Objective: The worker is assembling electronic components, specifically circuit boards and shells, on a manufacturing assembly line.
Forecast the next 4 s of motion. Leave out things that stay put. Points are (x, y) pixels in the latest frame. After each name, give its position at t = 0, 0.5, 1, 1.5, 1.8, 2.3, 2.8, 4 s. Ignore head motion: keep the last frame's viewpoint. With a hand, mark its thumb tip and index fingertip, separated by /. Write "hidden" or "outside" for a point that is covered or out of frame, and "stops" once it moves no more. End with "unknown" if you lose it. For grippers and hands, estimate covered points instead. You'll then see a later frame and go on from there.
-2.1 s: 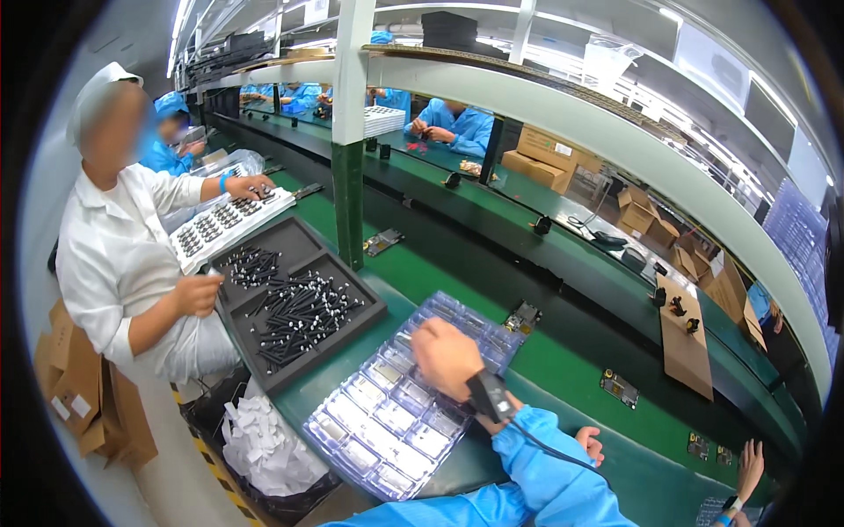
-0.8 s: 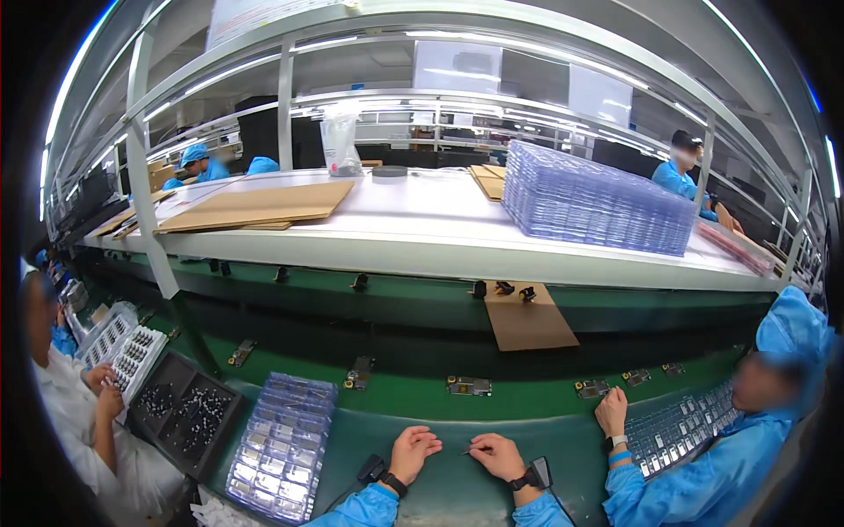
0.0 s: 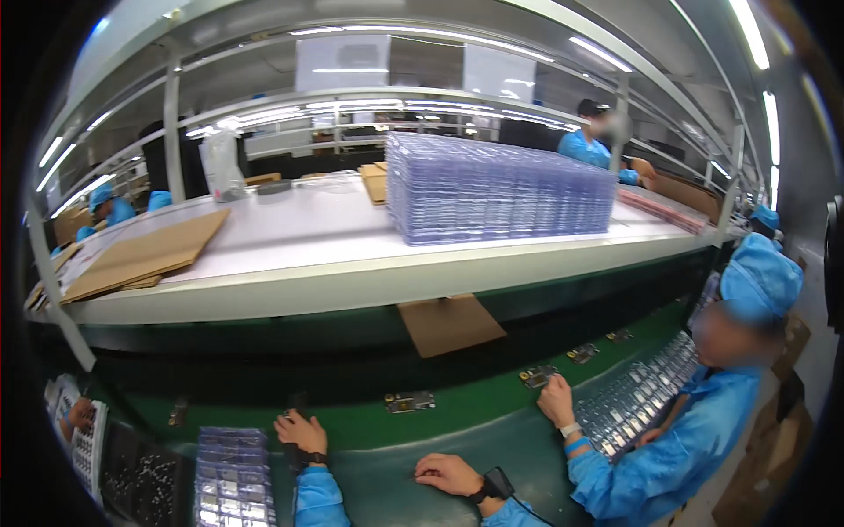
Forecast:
circuit board with yellow ring: (298, 406) (309, 419) (389, 457) (390, 476) stops
small metal shield cover: (411, 472) (405, 474) (388, 450) (381, 466) stops
left hand: (311, 421)/(289, 412) (306, 434)/(288, 415) (355, 462)/(360, 434) (361, 473)/(369, 445) (357, 474)/(364, 447) (357, 476)/(363, 448) (358, 476)/(364, 447) (362, 467)/(364, 452)
right hand: (419, 478)/(418, 473) (414, 477)/(411, 470) (402, 462)/(400, 452) (398, 477)/(388, 468) (395, 481)/(386, 470) stops

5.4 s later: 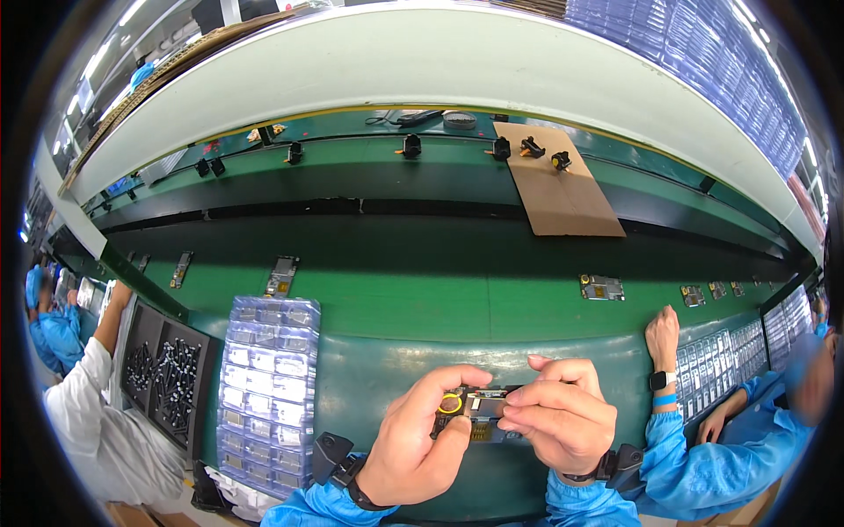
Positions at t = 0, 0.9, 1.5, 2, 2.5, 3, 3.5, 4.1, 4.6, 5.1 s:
circuit board with yellow ring: (485, 412) (485, 413) (493, 418) (498, 419) (497, 415) (498, 423) (495, 424) (491, 414) (487, 415) (494, 342)
small metal shield cover: (488, 406) (487, 406) (490, 414) (495, 416) (496, 409) (491, 411) (489, 410) (488, 404) (483, 411) (486, 334)
left hand: (460, 418)/(478, 376) (459, 418)/(477, 377) (481, 415)/(483, 386) (484, 418)/(488, 396) (485, 416)/(475, 369) (461, 396)/(466, 348) (458, 391)/(461, 344) (459, 405)/(463, 348) (454, 417)/(469, 359) (466, 345)/(466, 303)
right hand: (498, 426)/(504, 408) (495, 423)/(503, 407) (507, 413)/(517, 384) (508, 415)/(519, 399) (508, 419)/(510, 386) (512, 417)/(506, 392) (510, 419)/(503, 394) (507, 418)/(503, 390) (499, 423)/(503, 395) (519, 346)/(523, 306)

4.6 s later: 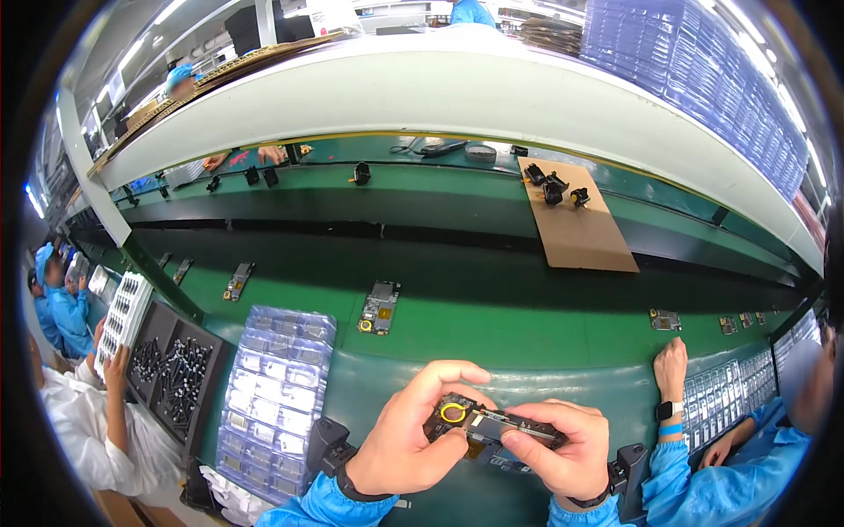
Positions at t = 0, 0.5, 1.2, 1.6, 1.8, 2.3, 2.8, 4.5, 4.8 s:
circuit board with yellow ring: (493, 432) (503, 366) (504, 339) stops
small metal shield cover: (489, 427) (496, 358) (496, 334) (496, 334) (496, 334) (496, 334) (496, 334) hidden hidden
circuit board with yellow ring: (380, 307) (380, 307) (380, 307) (375, 307) (370, 313) (367, 312) (339, 326) (330, 453) outside
small metal shield cover: hidden hidden hidden hidden hidden hidden hidden (447, 337) (478, 360)
left hand: (461, 432)/(479, 375) (476, 367)/(478, 326) (432, 325)/(413, 298) (447, 308)/(423, 283) (451, 306)/(426, 282) (452, 300)/(434, 279) (424, 290)/(418, 279) (432, 323)/(444, 335) (421, 345)/(457, 348)
right hand: (504, 440)/(510, 413) (527, 370)/(533, 332) (556, 331)/(570, 309) (435, 376)/(430, 352) (306, 437)/(291, 420) (261, 436)/(247, 420) (259, 402)/(246, 388) (465, 352)/(467, 331) (486, 379)/(494, 363)

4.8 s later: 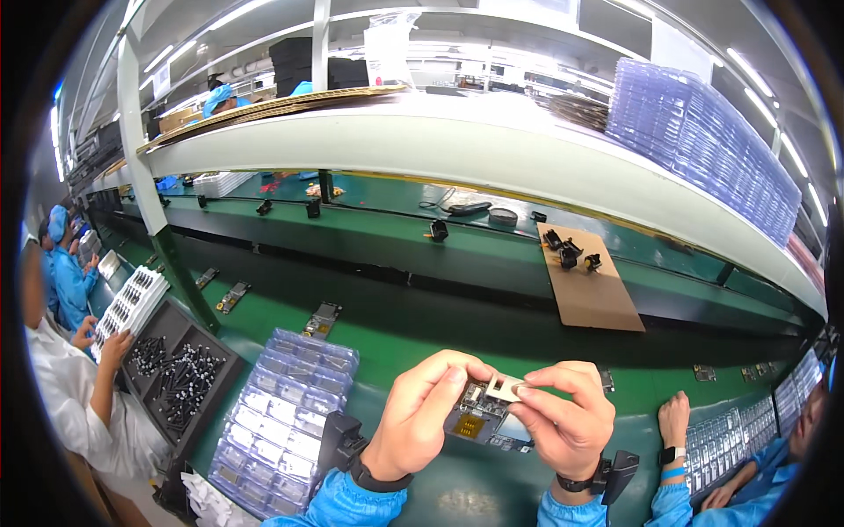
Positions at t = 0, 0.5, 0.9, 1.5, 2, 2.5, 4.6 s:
small metal shield cover: (505, 389) (544, 376) (545, 375) (541, 393) (496, 409) stops
left hand: (460, 370)/(488, 377) (446, 402)/(476, 358) (453, 414)/(475, 361) (478, 414)/(489, 364) (475, 415)/(492, 373) (472, 419)/(492, 380) (481, 410)/(479, 390)
right hand: (509, 407)/(520, 389) (539, 396)/(553, 379) (537, 395)/(554, 376) (535, 405)/(554, 392) (509, 424)/(512, 415) (509, 425)/(509, 413) (509, 428)/(522, 398)

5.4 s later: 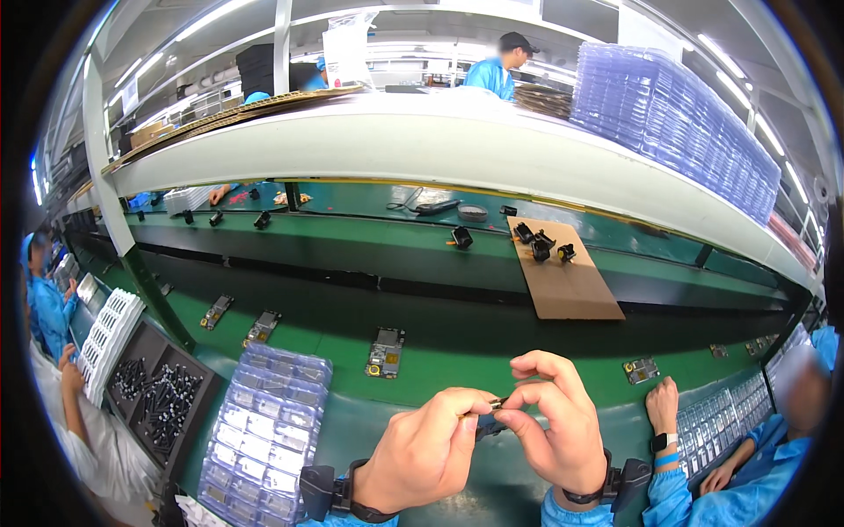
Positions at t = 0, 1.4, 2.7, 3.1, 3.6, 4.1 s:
circuit board with yellow ring: (485, 420) (481, 430) (483, 430) (473, 420) (450, 397) (426, 388)
small metal shield cover: (487, 422) (489, 427) (486, 417) (474, 409) (450, 388) (435, 368)
left hand: (475, 418)/(480, 400) (473, 425)/(469, 401) (472, 412)/(465, 378) (453, 396)/(445, 360) (420, 393)/(416, 341) (412, 366)/(410, 320)
right hand: (498, 417)/(513, 401) (498, 426)/(502, 404) (506, 411)/(499, 398) (506, 414)/(495, 382) (531, 402)/(544, 366) outside

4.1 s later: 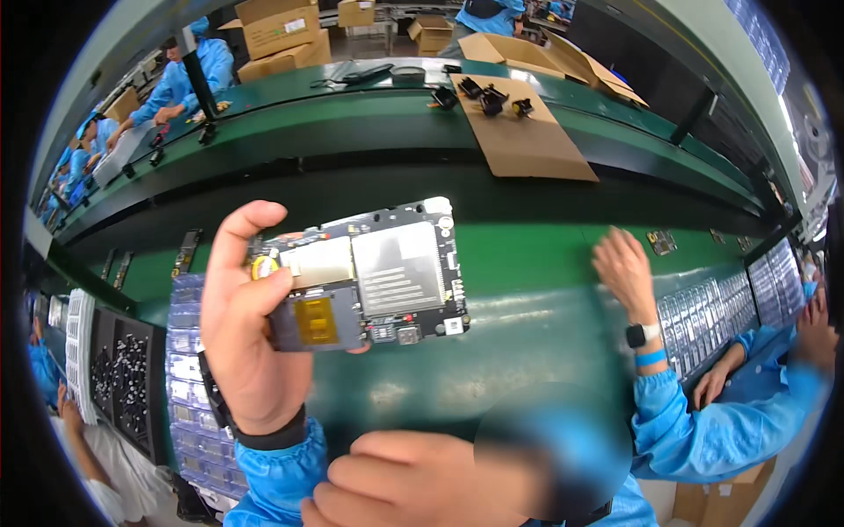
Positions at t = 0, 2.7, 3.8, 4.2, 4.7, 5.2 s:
circuit board with yellow ring: (363, 279) (490, 228) stops
small metal shield cover: (318, 261) hidden hidden (458, 237) stops
circuit board with yellow ring: (376, 226) (376, 226) (376, 226) (376, 226) (412, 259) (436, 320)
small metal shield cover: hidden hidden hidden (433, 320) (433, 277) (424, 336)
right hand: (341, 526)/(345, 514) (211, 463)/(193, 453) (430, 294)/(428, 281) (438, 322)/(430, 308) (441, 310)/(440, 287) (435, 363)/(432, 348)

